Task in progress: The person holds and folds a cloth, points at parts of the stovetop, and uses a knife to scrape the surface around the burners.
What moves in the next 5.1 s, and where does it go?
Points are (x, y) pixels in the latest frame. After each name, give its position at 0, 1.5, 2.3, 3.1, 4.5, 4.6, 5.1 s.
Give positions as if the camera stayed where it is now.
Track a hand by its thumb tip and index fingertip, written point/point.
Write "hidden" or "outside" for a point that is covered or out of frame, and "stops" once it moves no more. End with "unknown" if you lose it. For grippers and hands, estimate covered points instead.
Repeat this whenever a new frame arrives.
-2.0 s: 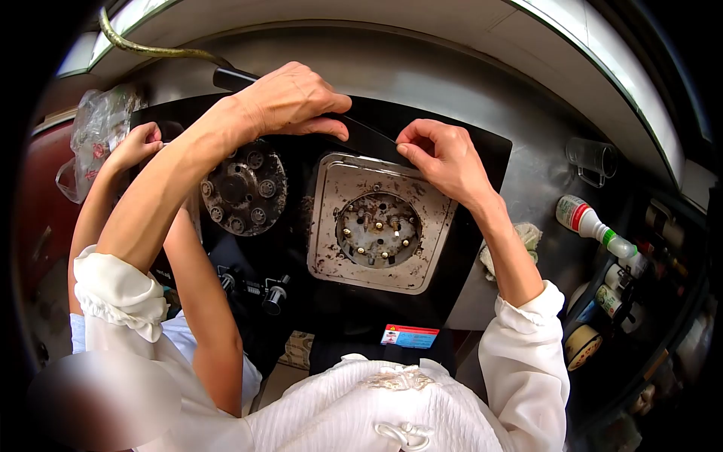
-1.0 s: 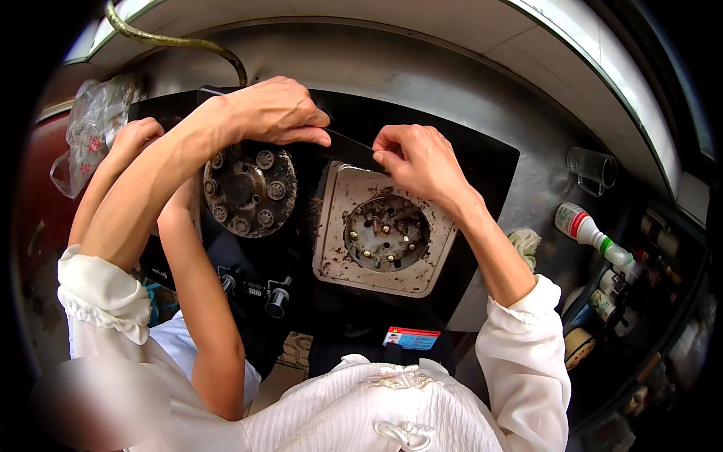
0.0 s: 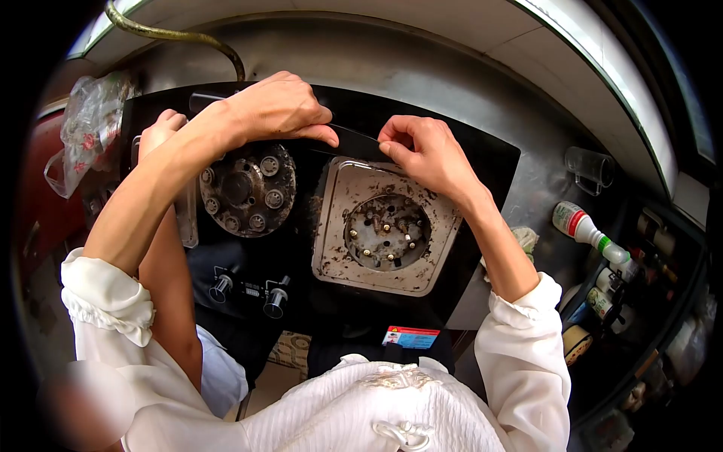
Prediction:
black kitchen knife: (342, 139) (359, 141) (364, 141) (370, 143) (368, 149) (379, 132) (375, 117)
left hand: (334, 143)/(296, 122) (351, 149)/(317, 122) (355, 146)/(316, 121) (360, 149)/(324, 123) (358, 153)/(324, 122) (366, 139)/(327, 110) (368, 123)/(323, 100)
right hand: (388, 146)/(389, 145) (405, 155)/(408, 153) (407, 154)/(410, 152) (412, 156)/(417, 153) (413, 160)/(414, 158) (430, 147)/(427, 148) (514, 186)/(515, 175)

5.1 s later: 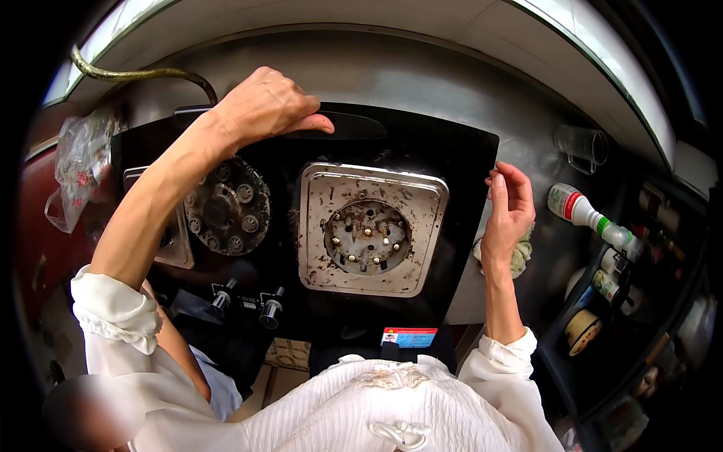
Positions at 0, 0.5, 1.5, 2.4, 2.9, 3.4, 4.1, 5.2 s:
black kitchen knife: (337, 124) (356, 144) (364, 133) (367, 131) (373, 122) (375, 149) (377, 132) (372, 145)
left hand: (329, 132)/(284, 115) (345, 145)/(303, 123) (355, 140)/(312, 121) (356, 140)/(313, 121) (364, 138)/(320, 121) (368, 145)/(324, 127) stops
right hand: (493, 176)/(494, 164) (471, 202)/(498, 181) (470, 194)/(495, 172) (463, 192)/(495, 168) stops

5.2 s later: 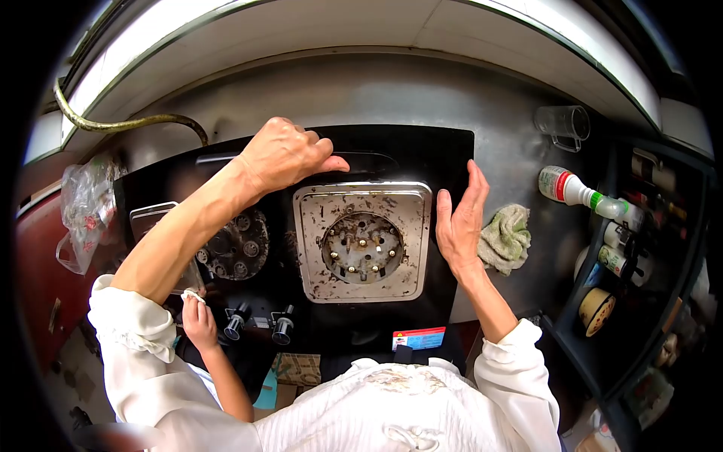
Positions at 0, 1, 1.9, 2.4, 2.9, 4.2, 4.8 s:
black kitchen knife: (350, 162) (371, 166) (366, 147) (389, 178) (389, 172) (363, 169) (408, 161)
left hand: (343, 162)/(302, 150) (364, 163)/(319, 151) (361, 155)/(315, 146) (379, 182)/(337, 166) (383, 178)/(343, 162) (353, 178)/(313, 167) (402, 171)/(361, 153)

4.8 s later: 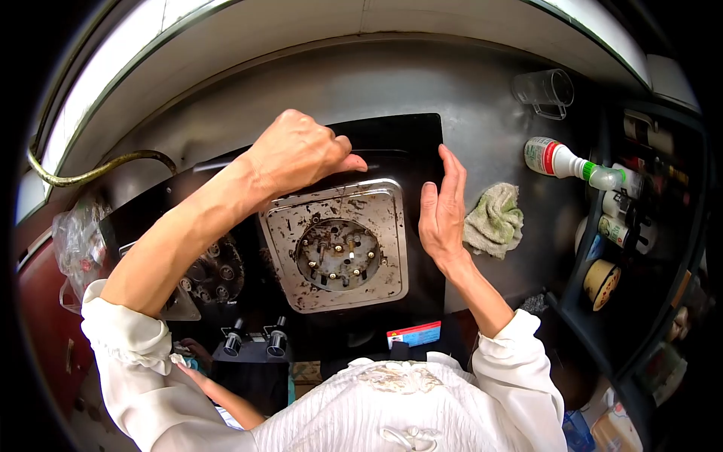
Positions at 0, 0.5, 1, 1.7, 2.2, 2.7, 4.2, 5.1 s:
black kitchen knife: (367, 159) (373, 162) (261, 167) (243, 196) (246, 197) (242, 195) (201, 139) (308, 366)
left hand: (361, 171)/(316, 159) (362, 166)/(323, 146) (255, 176)/(222, 163) (235, 203)/(203, 195) (238, 205)/(207, 197) (233, 204)/(202, 197) (202, 149)/(178, 173) (277, 354)/(310, 370)

